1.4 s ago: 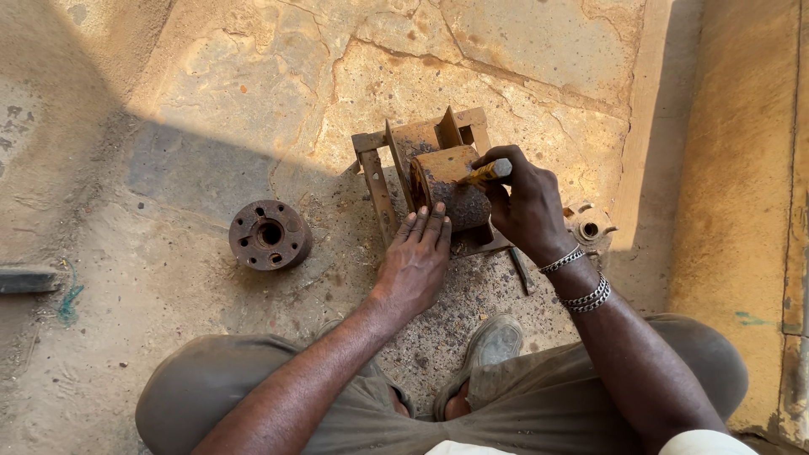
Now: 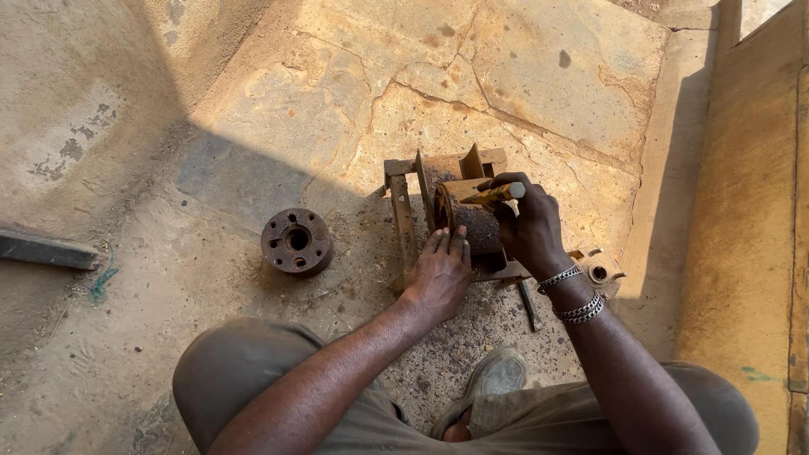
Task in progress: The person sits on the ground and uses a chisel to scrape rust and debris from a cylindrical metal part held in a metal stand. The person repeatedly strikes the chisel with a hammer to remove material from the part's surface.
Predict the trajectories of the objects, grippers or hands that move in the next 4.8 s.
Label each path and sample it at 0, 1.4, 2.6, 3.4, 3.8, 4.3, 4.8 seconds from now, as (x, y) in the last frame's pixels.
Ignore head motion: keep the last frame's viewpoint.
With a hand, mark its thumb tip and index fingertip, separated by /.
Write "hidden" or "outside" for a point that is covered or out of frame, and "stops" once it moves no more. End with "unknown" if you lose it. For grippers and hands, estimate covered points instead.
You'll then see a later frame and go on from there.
yellow metal chisel: (494, 195) (487, 188) (498, 181) (504, 197) (516, 181) (526, 184) (532, 201)
left hand: (454, 280)/(460, 243) (463, 279)/(467, 245) (460, 282)/(467, 248) (450, 294)/(460, 254) (448, 295)/(457, 256) (449, 299)/(455, 258) (451, 291)/(460, 254)
right hand: (488, 201)/(492, 183) (475, 196)/(477, 178) (484, 195)/(488, 176) (501, 200)/(505, 183) (498, 199)/(505, 178) (505, 199)/(511, 183) (512, 212)/(517, 197)

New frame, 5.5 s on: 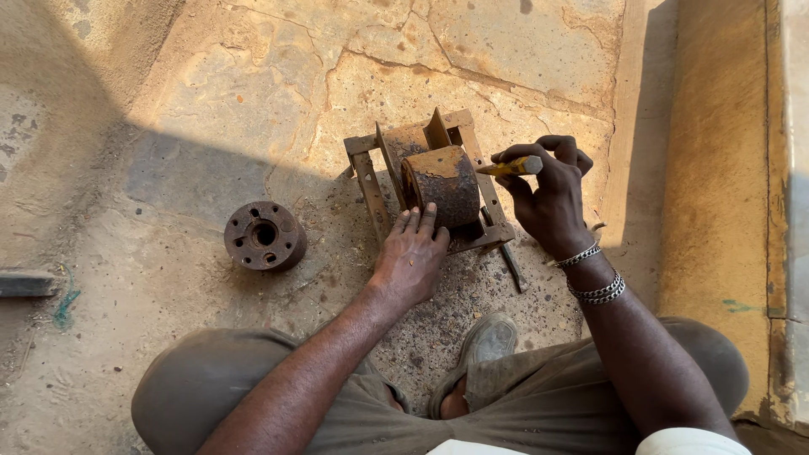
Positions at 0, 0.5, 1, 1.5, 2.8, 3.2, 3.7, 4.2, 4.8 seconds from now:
yellow metal chisel: (511, 167) (508, 168) (506, 166) (502, 167) (517, 140) (578, 120) (521, 154) (504, 157) (484, 166)
left hand: (430, 261)/(440, 226) (426, 259)/(438, 227) (428, 259)/(439, 226) (430, 261)/(439, 230) (456, 363)/(489, 329) (453, 239)/(436, 213) (454, 218)/(415, 168) (455, 218)/(418, 164) (455, 220)/(421, 165)
right hand: (490, 177)/(496, 161) (488, 182)/(493, 164) (488, 180)/(492, 162) (487, 179)/(493, 163) (501, 141)/(517, 129) (553, 127)/(581, 112) (496, 162)/(535, 126) (490, 166)/(521, 131) (471, 176)/(477, 154)

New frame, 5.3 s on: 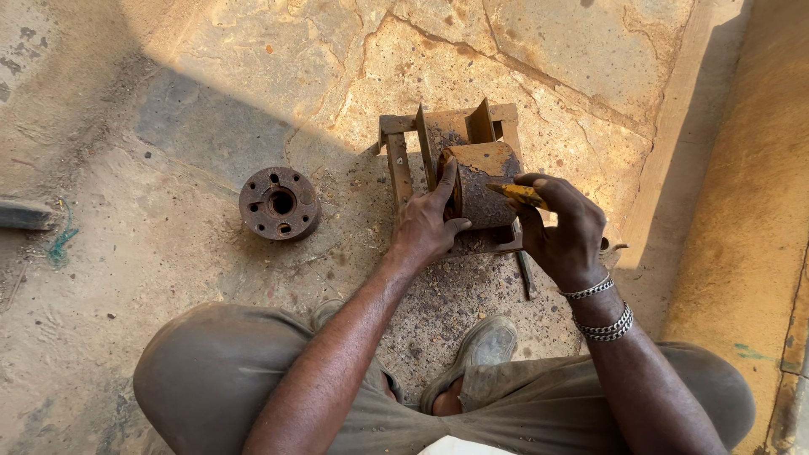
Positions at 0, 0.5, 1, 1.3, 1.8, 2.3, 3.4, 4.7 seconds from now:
yellow metal chisel: (518, 192) (528, 180) (536, 167) (541, 165) (550, 162) (543, 162) (534, 161) (523, 165)
right hand: (508, 198)/(532, 182) (516, 188)/(541, 160) (531, 172)/(557, 144) (529, 171)/(555, 150) (539, 165)/(565, 141) (532, 167)/(557, 140) stops

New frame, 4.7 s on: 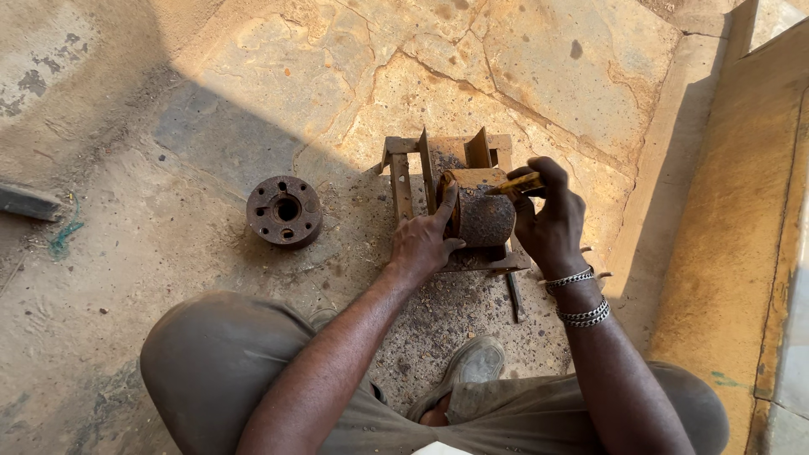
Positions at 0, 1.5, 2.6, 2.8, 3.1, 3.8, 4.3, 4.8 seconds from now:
yellow metal chisel: (518, 185) (504, 185) (488, 195) (483, 195) (490, 191) (484, 201) (490, 199) (502, 195)
right hand: (521, 184)/(546, 162) (499, 187)/(524, 167) (491, 198)/(507, 173) (490, 197)/(510, 179) (491, 196)/(508, 172) (491, 204)/(505, 187) (491, 202)/(512, 182) (493, 196)/(529, 170)

